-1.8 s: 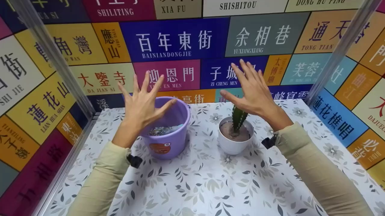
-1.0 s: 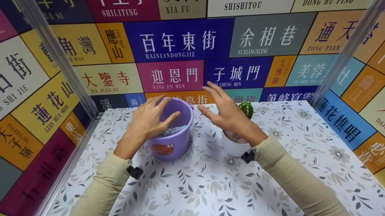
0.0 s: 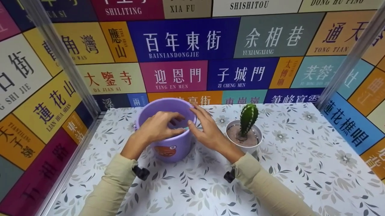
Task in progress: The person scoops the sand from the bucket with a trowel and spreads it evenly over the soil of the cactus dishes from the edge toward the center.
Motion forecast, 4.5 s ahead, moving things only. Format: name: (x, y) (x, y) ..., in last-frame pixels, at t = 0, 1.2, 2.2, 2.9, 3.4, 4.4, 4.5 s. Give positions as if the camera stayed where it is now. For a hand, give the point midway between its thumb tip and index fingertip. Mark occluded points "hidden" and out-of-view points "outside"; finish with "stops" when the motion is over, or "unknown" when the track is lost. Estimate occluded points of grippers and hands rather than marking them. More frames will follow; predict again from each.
light blue plastic trowel: (185, 128) (184, 127) (164, 118) (161, 122) (162, 130) stops
left hand: (189, 123) (191, 125) (173, 113) (160, 115) (159, 125) (160, 117) (159, 119)

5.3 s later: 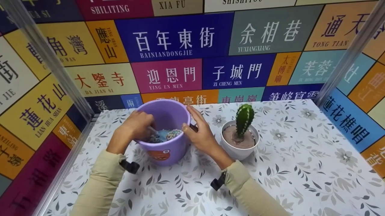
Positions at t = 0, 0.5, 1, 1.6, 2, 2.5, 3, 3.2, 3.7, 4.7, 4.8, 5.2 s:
light blue plastic trowel: (159, 133) (162, 129) (158, 124) (156, 123) (158, 123) (168, 122) (184, 123) (190, 124) (200, 125) (206, 126) stops
left hand: (158, 129) (159, 126) (153, 123) (151, 123) (152, 122) (162, 121) (180, 121) (186, 121) (196, 121) (202, 121) stops
right hand: (189, 113) (189, 113) (189, 112) (191, 114) (197, 125) (224, 135) (259, 125) (259, 121) (247, 130) stops

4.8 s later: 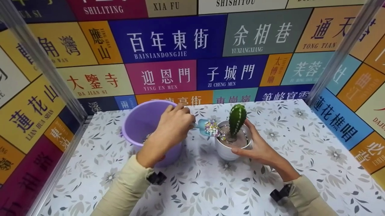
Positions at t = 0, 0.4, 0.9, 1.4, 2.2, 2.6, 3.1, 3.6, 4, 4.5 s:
light blue plastic trowel: (201, 127) (200, 126) (202, 126) (202, 126) (204, 127) (206, 126) (205, 123) (205, 123) (200, 119) (185, 116)
left hand: (197, 121) (196, 120) (194, 120) (191, 118) (194, 119) (196, 118) (196, 115) (197, 114) (189, 113) (177, 115)
right hand: (243, 129) (241, 131) (241, 130) (240, 131) (237, 133) (237, 133) (237, 133) (237, 133) (239, 132) (246, 122)

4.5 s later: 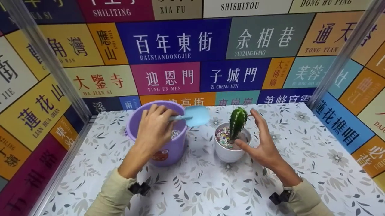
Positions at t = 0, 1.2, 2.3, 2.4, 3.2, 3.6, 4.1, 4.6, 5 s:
light blue plastic trowel: (189, 116) (162, 126) (154, 135) (155, 134) (159, 136) (163, 131) (162, 128) (158, 125) (158, 124)
left hand: (181, 115) (154, 125) (151, 120) (150, 123) (155, 131) (159, 128) (158, 126) (152, 125) (153, 125)
right hand: (248, 123) (187, 116) (187, 114) (186, 115) (186, 115) (187, 115) (187, 114) (188, 115) (191, 121)

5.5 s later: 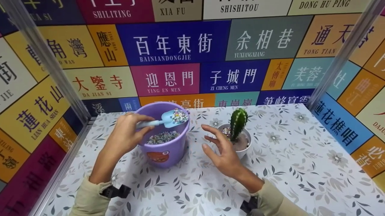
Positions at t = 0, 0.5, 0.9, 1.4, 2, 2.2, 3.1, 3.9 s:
light blue plastic trowel: (164, 121) (174, 123) (182, 126) (195, 129) (206, 134) (207, 135) (206, 135) (201, 134)
left hand: (158, 122) (168, 124) (178, 127) (190, 128) (202, 132) (203, 132) (201, 129) (195, 127)
right hand: (207, 133) (241, 132) (262, 127) (248, 127) (243, 135) stops

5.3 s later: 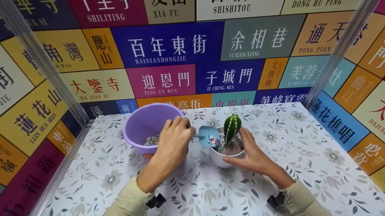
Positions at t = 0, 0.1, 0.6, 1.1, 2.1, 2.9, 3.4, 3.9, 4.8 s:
light blue plastic trowel: (203, 136) (204, 136) (204, 134) (202, 131) (200, 130) (187, 124) (162, 123) (157, 124) (158, 132)
left hand: (194, 129) (194, 128) (193, 127) (191, 124) (191, 123) (178, 125) (154, 126) (150, 127) (150, 131)
right hand: (236, 138) (235, 138) (236, 137) (233, 136) (234, 136) (241, 122) (212, 132) (186, 127) (182, 120)

